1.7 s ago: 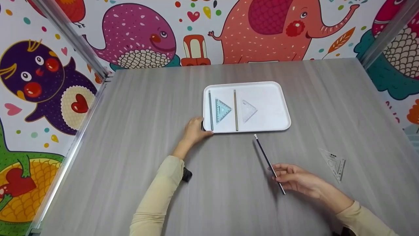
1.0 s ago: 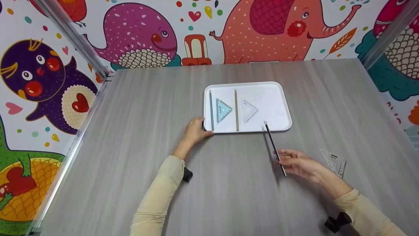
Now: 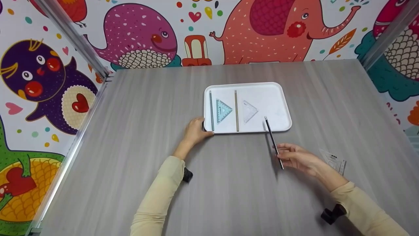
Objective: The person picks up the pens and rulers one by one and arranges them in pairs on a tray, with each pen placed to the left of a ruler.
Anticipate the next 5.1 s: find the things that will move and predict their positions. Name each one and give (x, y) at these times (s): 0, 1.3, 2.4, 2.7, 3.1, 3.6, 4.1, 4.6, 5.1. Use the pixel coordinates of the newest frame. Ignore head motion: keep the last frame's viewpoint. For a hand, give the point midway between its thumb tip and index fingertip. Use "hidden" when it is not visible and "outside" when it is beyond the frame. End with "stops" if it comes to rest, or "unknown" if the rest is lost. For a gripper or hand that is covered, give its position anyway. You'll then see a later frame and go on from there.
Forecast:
dark blue pencil: (274, 143) (273, 136) (272, 125) (275, 121) (275, 118) (274, 115) (269, 112) (266, 111) (264, 109)
right hand: (275, 155) (273, 148) (273, 138) (275, 133) (275, 130) (273, 126) (269, 124) (267, 121) (265, 119)

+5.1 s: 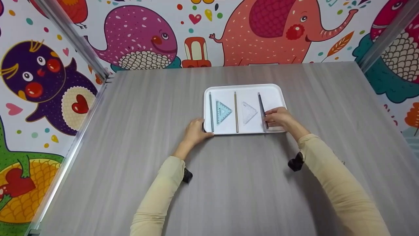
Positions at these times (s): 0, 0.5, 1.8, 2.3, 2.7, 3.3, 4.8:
right hand: (264, 120) (262, 121) (263, 121) (264, 115) (264, 118) (269, 129) (298, 151)

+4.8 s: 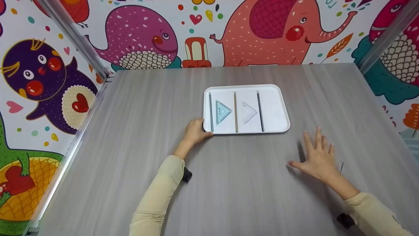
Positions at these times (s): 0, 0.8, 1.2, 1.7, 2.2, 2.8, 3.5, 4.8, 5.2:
clear triangle ruler: (340, 167) (328, 158) (328, 161) (333, 168) (323, 173) (311, 176) (299, 163) (291, 136) (292, 127)
right hand: (297, 151) (327, 162) (327, 164) (330, 170) (324, 171) (318, 168) (306, 157) (299, 133) (300, 124)

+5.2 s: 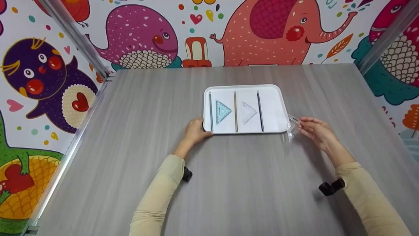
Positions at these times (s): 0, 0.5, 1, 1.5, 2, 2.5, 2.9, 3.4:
clear triangle ruler: (292, 127) (286, 122) (285, 119) (282, 119) (277, 117) (277, 113) (276, 110) (270, 109)
right hand: (300, 124) (295, 119) (293, 116) (290, 116) (287, 113) (285, 109) (284, 106) (278, 105)

